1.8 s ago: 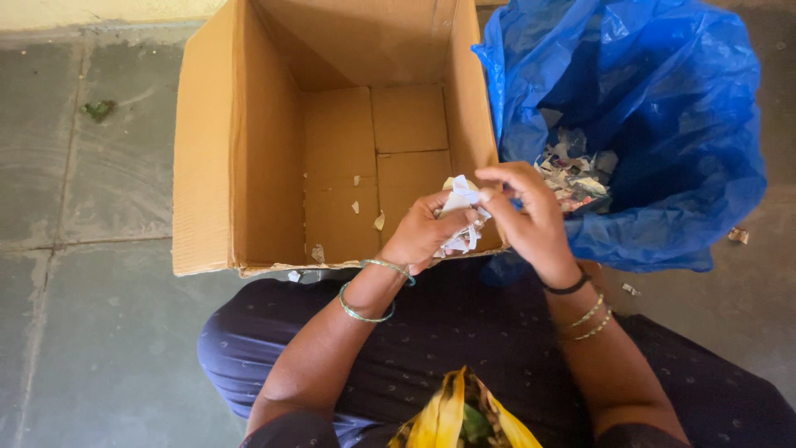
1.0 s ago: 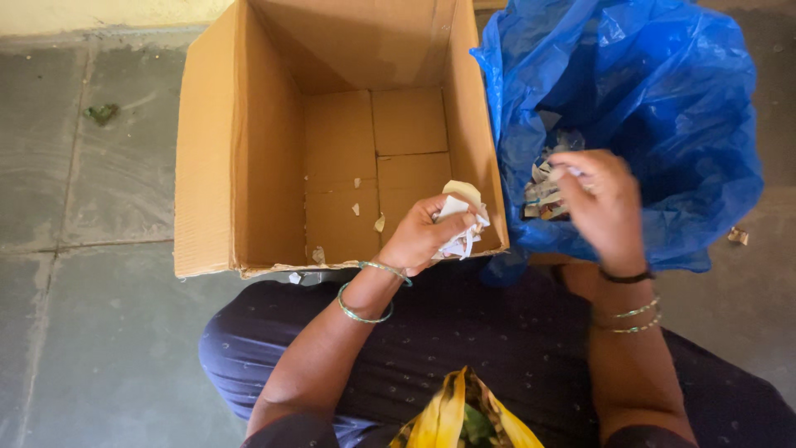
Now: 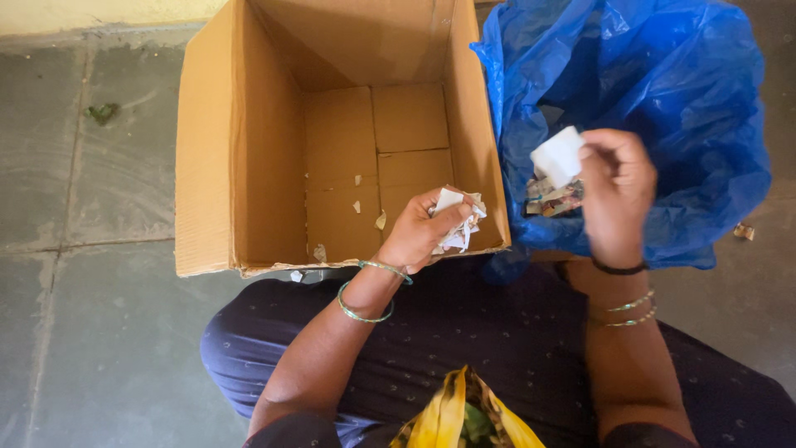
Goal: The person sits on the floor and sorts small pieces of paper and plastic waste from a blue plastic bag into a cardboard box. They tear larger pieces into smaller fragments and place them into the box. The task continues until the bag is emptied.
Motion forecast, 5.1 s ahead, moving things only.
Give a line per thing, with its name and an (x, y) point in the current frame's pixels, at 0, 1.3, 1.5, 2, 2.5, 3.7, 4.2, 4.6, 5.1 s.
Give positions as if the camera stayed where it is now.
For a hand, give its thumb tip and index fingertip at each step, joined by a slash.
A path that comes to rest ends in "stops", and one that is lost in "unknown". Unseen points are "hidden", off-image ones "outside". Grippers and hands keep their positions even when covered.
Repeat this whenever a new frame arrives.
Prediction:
bunch of paper scraps: (459, 221) (460, 220) (459, 218) (453, 211) (449, 210) (451, 207) (455, 213) (456, 213) (461, 221)
white paper strip: (449, 200) (551, 164) (594, 168) hidden hidden hidden hidden hidden hidden
small white paper scrap: hidden hidden hidden hidden hidden (465, 186) (481, 191) (566, 177) hidden
left hand: (468, 209)/(474, 208) (467, 205)/(474, 208) (461, 199)/(469, 201) (450, 183)/(460, 190) (442, 181)/(453, 187) (439, 179)/(457, 189) (450, 185)/(464, 196) (448, 186)/(461, 198) (462, 199)/(469, 207)
right hand: (585, 149)/(588, 141) (576, 153)/(575, 149) (609, 142)/(609, 136) (492, 200)/(492, 194) (495, 202)/(497, 202) (572, 181)/(569, 171) (490, 193)/(490, 191) (569, 172)/(573, 166) (483, 194)/(477, 178)

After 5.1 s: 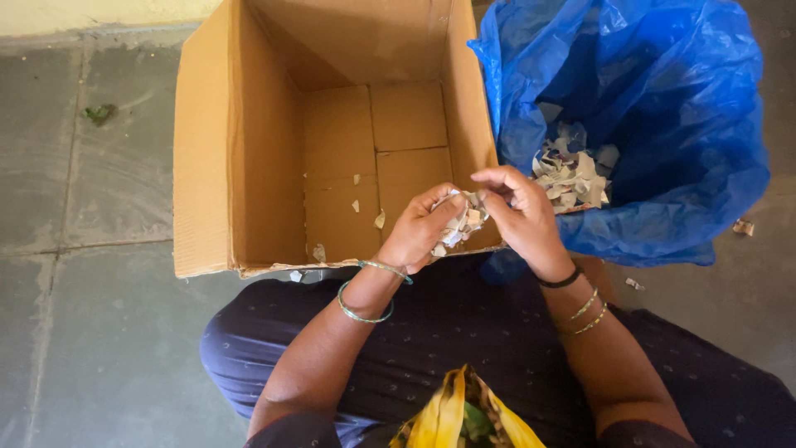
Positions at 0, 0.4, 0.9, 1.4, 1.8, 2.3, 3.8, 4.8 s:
left hand: (462, 198)/(468, 205) (452, 188)/(463, 200) (442, 181)/(458, 190) (437, 178)/(453, 188) (439, 179)/(455, 189) (437, 178)/(455, 190) (443, 181)/(459, 192) (453, 190)/(461, 195)
right hand: (483, 192)/(477, 176) (552, 164)/(548, 156) (482, 209)/(472, 202) (562, 176)/(563, 170) (488, 210)/(484, 197) (554, 180)/(555, 175) (506, 193)/(506, 188) (475, 204)/(483, 206)

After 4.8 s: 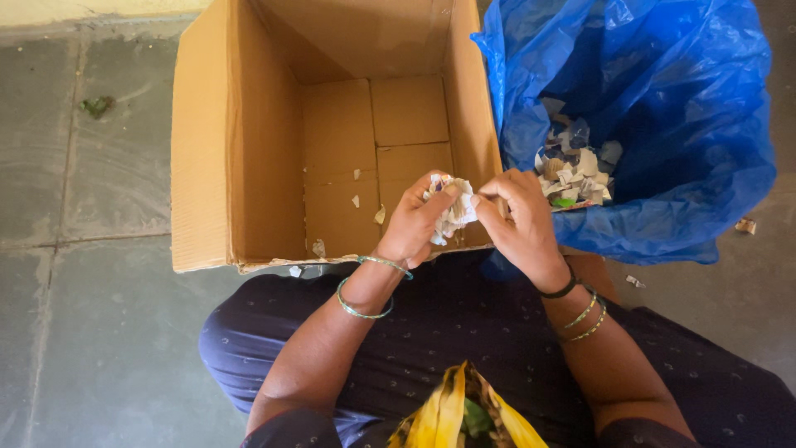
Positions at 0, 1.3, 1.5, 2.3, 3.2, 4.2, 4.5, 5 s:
cream paper piece: hidden hidden hidden (466, 208) (554, 171) hidden hidden hidden
left hand: (453, 186)/(462, 191) (457, 190)/(455, 193) (464, 194)/(458, 202) (459, 193)/(459, 199) (450, 184)/(455, 188) (468, 207)/(472, 207) stops
right hand: (476, 200)/(484, 202) (507, 188)/(508, 169) (471, 203)/(470, 179) (523, 174)/(519, 166) (570, 168)/(574, 160) (500, 178)/(497, 171) (585, 161)/(586, 153) (480, 199)/(478, 180)

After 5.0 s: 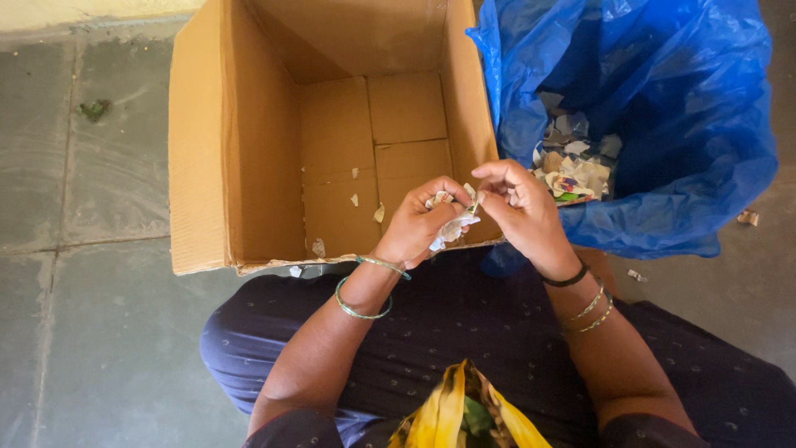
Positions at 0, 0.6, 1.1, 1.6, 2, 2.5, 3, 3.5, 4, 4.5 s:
yellow and black wrapper scrap: hidden (478, 200) (480, 198) (479, 200) (493, 189) hidden hidden hidden hidden hidden
blue and white wrapper scrap: hidden hidden hidden hidden hidden hidden (456, 197) (459, 191) (518, 164) hidden
left hand: (461, 206)/(466, 205) (458, 202)/(462, 199) (460, 202)/(466, 200) (460, 202)/(466, 201) (457, 202)/(463, 199) (437, 176)/(463, 190) (444, 178)/(473, 188) (470, 208)/(480, 191) (463, 203)/(474, 185) (455, 191)/(461, 177)
right hand: (479, 195)/(476, 176) (501, 185)/(493, 168) (521, 169)/(518, 163) (496, 193)/(495, 164) (514, 177)/(513, 159) (553, 165)/(554, 153) (470, 201)/(475, 181) (474, 192)/(477, 190) (532, 161)/(537, 159) (487, 213)/(485, 204)

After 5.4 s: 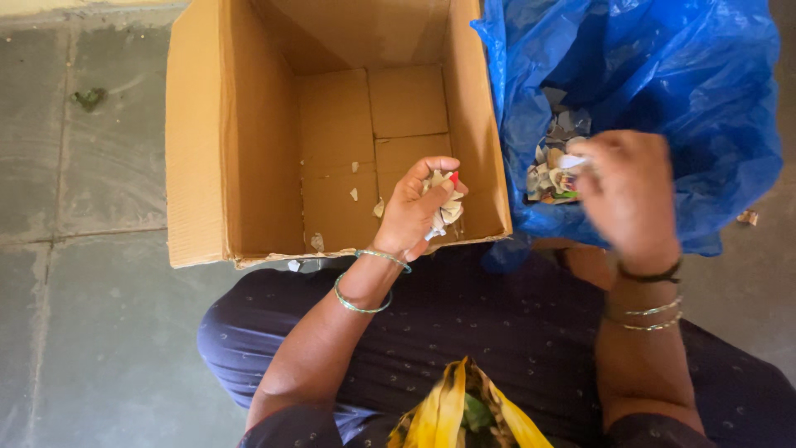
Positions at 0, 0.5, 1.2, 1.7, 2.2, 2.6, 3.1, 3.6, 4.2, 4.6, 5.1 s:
bunch of paper scraps: (444, 202) (443, 200) (443, 201) (440, 200) (440, 200) (441, 201) (438, 199) (441, 194) (437, 190) (437, 186) (446, 191)
left hand: (451, 182)/(455, 165) (452, 179)/(454, 163) (451, 180)/(455, 163) (449, 180)/(453, 163) (442, 178)/(450, 161) (440, 176)/(450, 161) (439, 177)/(448, 161) (439, 176)/(448, 159) (438, 184)/(439, 152) (439, 181)/(438, 152) (458, 184)/(461, 183)
right hand: (574, 166)/(570, 155) (482, 218)/(479, 212) (468, 219)/(467, 207) (522, 189)/(523, 183) (460, 235)/(458, 225) (459, 221)/(459, 215) (537, 177)/(535, 166) (493, 203)/(493, 200) (454, 229)/(452, 217) (538, 185)/(542, 183) (487, 192)/(486, 177)

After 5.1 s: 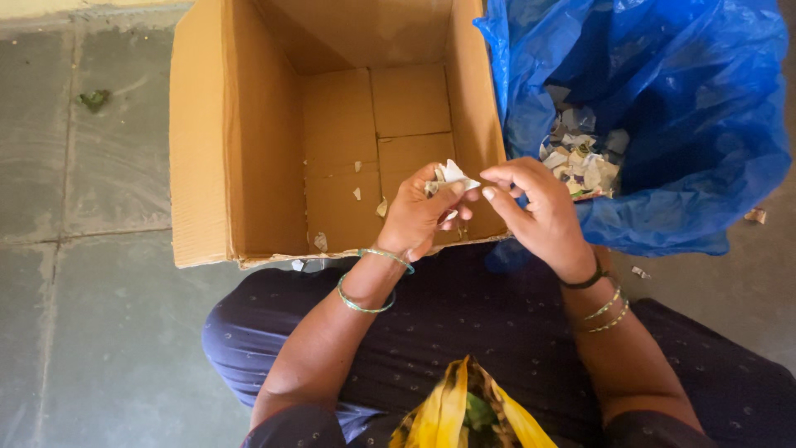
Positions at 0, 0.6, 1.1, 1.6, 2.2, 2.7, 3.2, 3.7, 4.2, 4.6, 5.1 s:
bunch of paper scraps: (448, 190) (443, 191) (455, 203) (462, 209) (462, 211) (458, 219) (465, 213) (467, 208) (456, 208) (452, 210) (448, 213)
folded white paper scrap: (458, 175) (491, 171) hidden hidden hidden hidden hidden hidden hidden hidden hidden
red and white wrapper scrap: hidden hidden (461, 205) (466, 225) (468, 207) (461, 220) (474, 210) (477, 201) (580, 160) (564, 150) (564, 150)
left hand: (460, 183)/(462, 182) (462, 182)/(461, 184) (454, 195)/(469, 177) (465, 212)/(472, 157) (457, 185)/(480, 173) (443, 171)/(474, 157) (464, 199)/(483, 182) (470, 200)/(476, 183) (453, 194)/(469, 170) (450, 188)/(469, 170) (453, 189)/(470, 179)
right hand: (488, 190)/(488, 175) (511, 176)/(511, 177) (536, 172)/(534, 163) (475, 197)/(475, 185) (575, 150)/(573, 139) (467, 196)/(465, 188) (528, 156)/(530, 149) (513, 185)/(511, 164) (598, 150)/(596, 137) (469, 213)/(466, 202) (576, 152)/(578, 149)

